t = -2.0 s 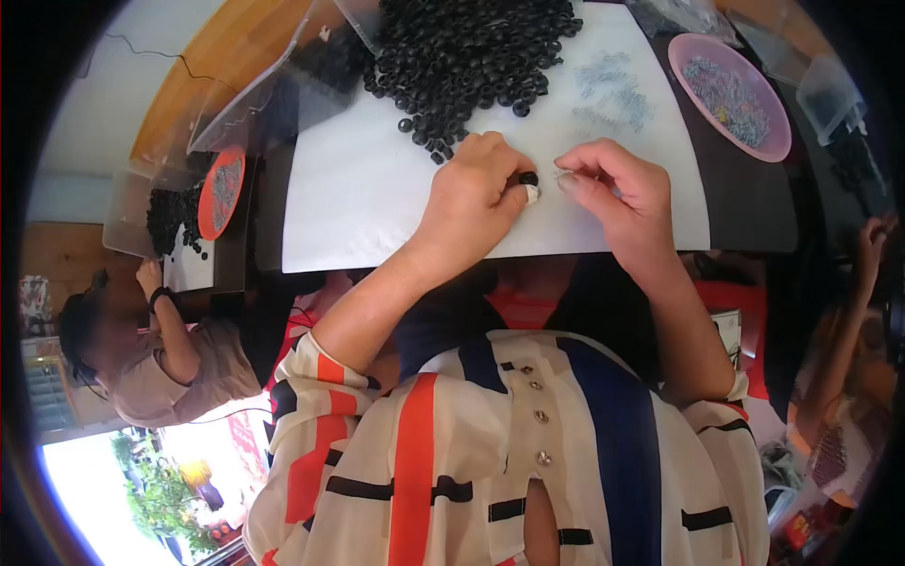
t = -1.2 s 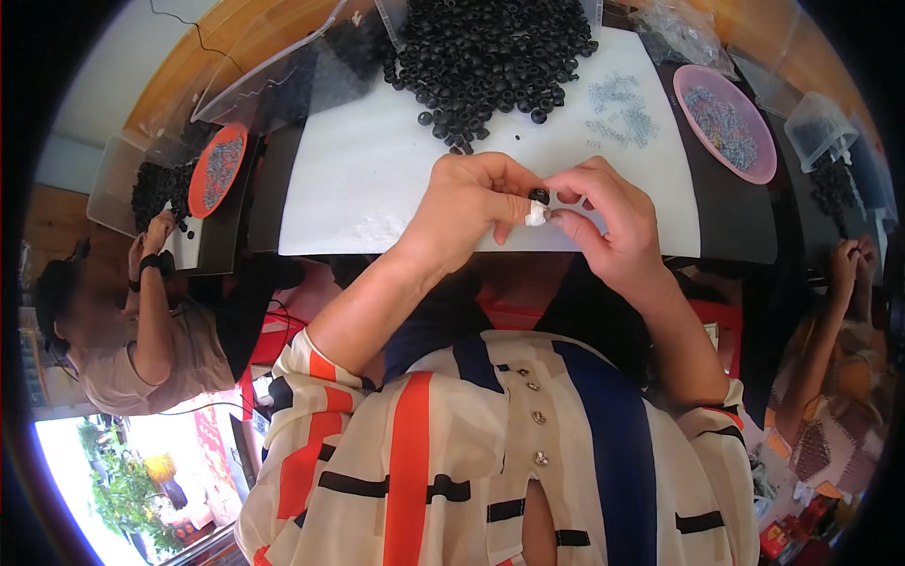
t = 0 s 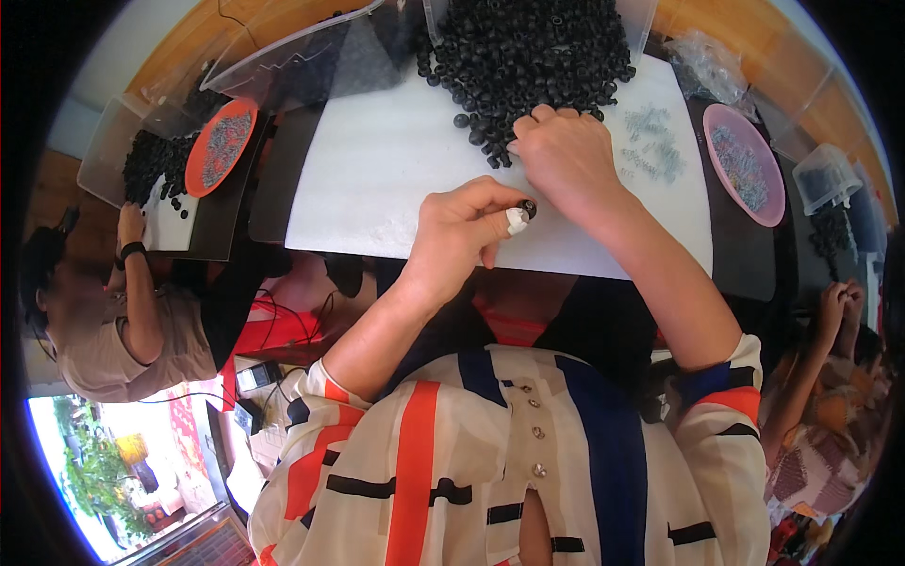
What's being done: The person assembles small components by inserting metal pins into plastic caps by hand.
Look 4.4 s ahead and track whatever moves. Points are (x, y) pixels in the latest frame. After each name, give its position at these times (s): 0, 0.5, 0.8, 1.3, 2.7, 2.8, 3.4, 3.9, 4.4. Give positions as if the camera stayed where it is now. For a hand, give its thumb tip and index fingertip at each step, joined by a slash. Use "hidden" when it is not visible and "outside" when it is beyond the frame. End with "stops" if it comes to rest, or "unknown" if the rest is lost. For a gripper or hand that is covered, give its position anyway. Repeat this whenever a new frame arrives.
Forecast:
black plastic cap: (526, 208) (528, 208) (547, 199) (563, 198) stops
left hand: (520, 216)/(525, 208) (526, 218)/(527, 208) (541, 206)/(543, 199) (558, 206)/(559, 200) unknown
right hand: (529, 145)/(533, 141) (570, 185)/(569, 178) (573, 185)/(580, 181) (584, 180)/(586, 177) (581, 186)/(576, 181) (582, 186)/(576, 180) (573, 181)/(569, 178) (577, 181)/(577, 185) (577, 185)/(583, 188)

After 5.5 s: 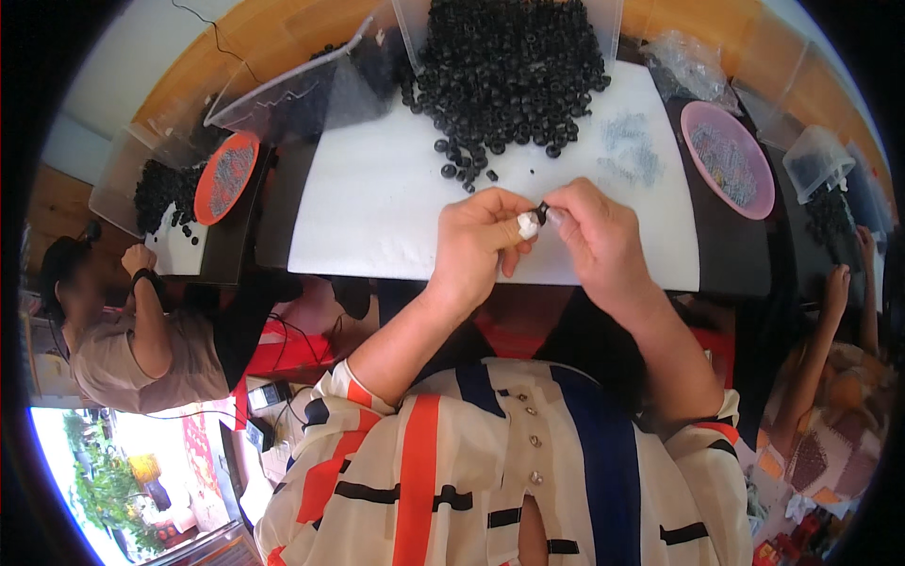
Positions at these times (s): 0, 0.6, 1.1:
left hand: (531, 219)/(531, 217) (530, 214)/(534, 210) (542, 214)/(551, 210)
right hand: (559, 217)/(558, 208) (542, 230)/(552, 218) (549, 214)/(566, 206)

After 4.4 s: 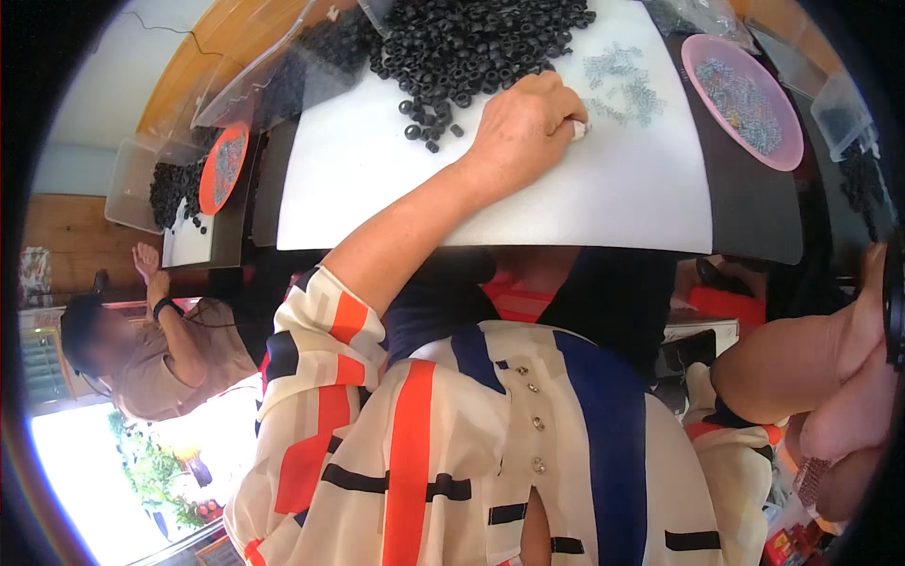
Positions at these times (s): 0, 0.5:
right hand: (870, 346)/(865, 345) (855, 340)/(843, 333)

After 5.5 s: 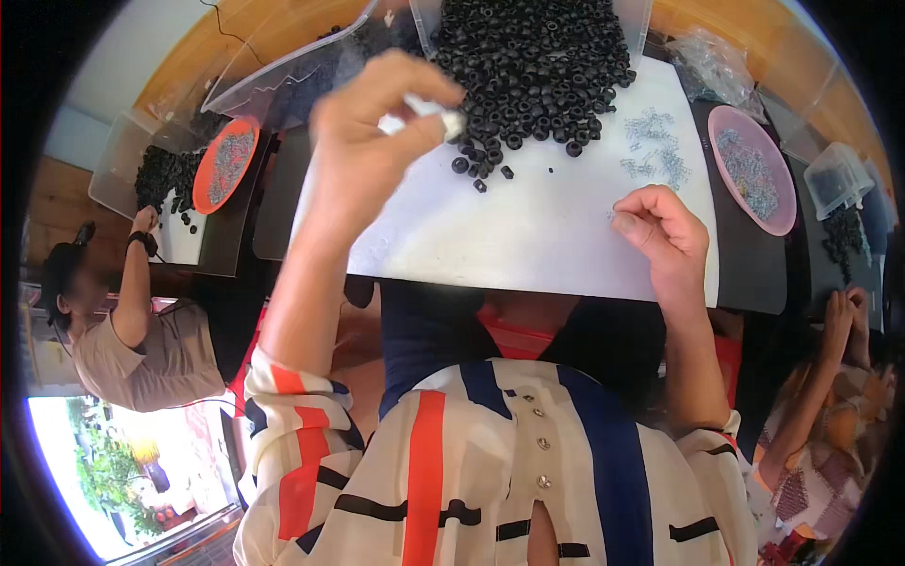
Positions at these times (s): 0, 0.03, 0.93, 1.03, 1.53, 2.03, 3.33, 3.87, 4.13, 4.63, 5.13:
black plastic cap: hidden hidden hidden hidden (432, 154) hidden (551, 230) (507, 251) (510, 243) (469, 213) (470, 221)
left hand: (414, 138)/(445, 84) (422, 134)/(438, 119) (458, 146)/(466, 131) (459, 145)/(467, 129) (404, 176)/(418, 155) (421, 151)/(425, 144) (530, 225)/(545, 226) (506, 261)/(513, 262) (499, 247)/(512, 237) (463, 223)/(467, 212) (449, 229)/(465, 215)
right hand: (622, 219)/(622, 213) (618, 219)/(619, 213) (611, 223)/(615, 219) (610, 225)/(614, 220) (613, 224)/(615, 222) (611, 225)/(616, 222) (568, 241)/(561, 220) (527, 258)/(514, 239) (528, 251)/(514, 224) (500, 197)/(489, 190) (502, 182)/(500, 185)

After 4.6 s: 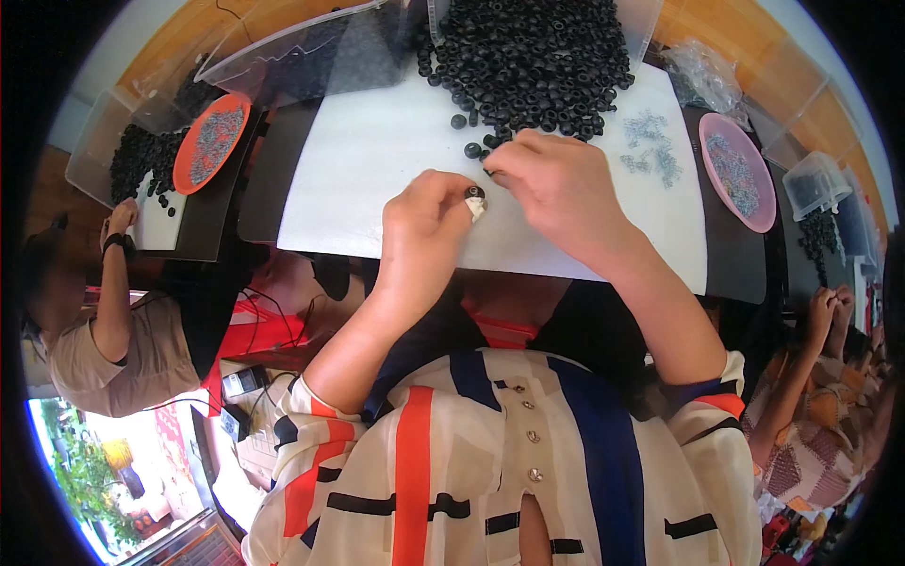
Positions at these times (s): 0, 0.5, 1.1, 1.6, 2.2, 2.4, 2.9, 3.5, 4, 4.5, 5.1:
black plastic cap: (475, 194) (475, 202) (493, 197) (560, 195) (570, 195) (569, 195) (566, 195) stops
small black plastic stem piece: hidden hidden (513, 167) (570, 177) stops
left hand: (468, 204)/(473, 193) (453, 210)/(470, 197) (472, 211)/(485, 195) (557, 195)/(559, 186) (564, 199)/(565, 189) (563, 201)/(564, 191) (557, 199)/(559, 188) stops
right hand: (509, 179)/(499, 171) (506, 166)/(504, 169) (521, 176)/(523, 168) (575, 183)/(572, 177) (579, 182)/(577, 180) (577, 183)/(566, 173) (579, 181)/(569, 175) (577, 184)/(577, 177) (576, 186)/(581, 179) (576, 183)/(580, 179) (581, 199)/(588, 189)

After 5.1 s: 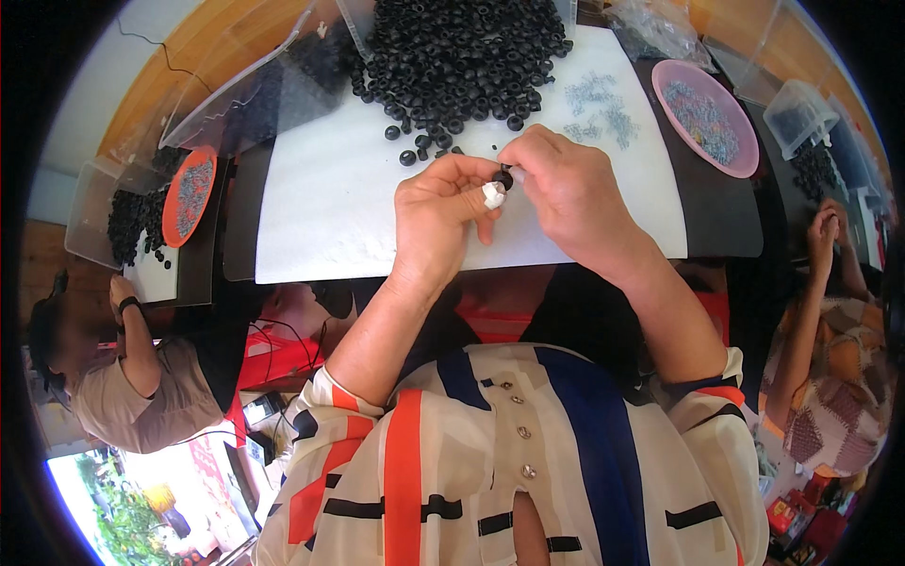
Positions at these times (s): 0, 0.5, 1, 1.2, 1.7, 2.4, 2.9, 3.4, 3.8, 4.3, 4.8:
black plastic cap: (502, 180) (499, 180) (498, 180) (500, 180) (514, 188) hidden hidden (512, 202) (506, 211) (252, 24) hidden
left hand: (496, 186)/(497, 172) (493, 186)/(497, 174) (491, 185)/(496, 172) (492, 181)/(496, 168) (506, 192)/(515, 192) (501, 192)/(509, 207) (490, 196)/(502, 212) (499, 204)/(514, 210) (498, 205)/(508, 211) (248, 34)/(250, 29) (386, 167)/(394, 156)
right hand: (520, 182)/(523, 170) (508, 198)/(514, 178) (510, 203)/(512, 185) (506, 202)/(511, 185) (508, 192)/(524, 177) (485, 216)/(517, 191) (479, 218)/(511, 201) (504, 213)/(530, 197) (494, 214)/(522, 210) (553, 86)/(549, 84) (547, 85)/(553, 79)

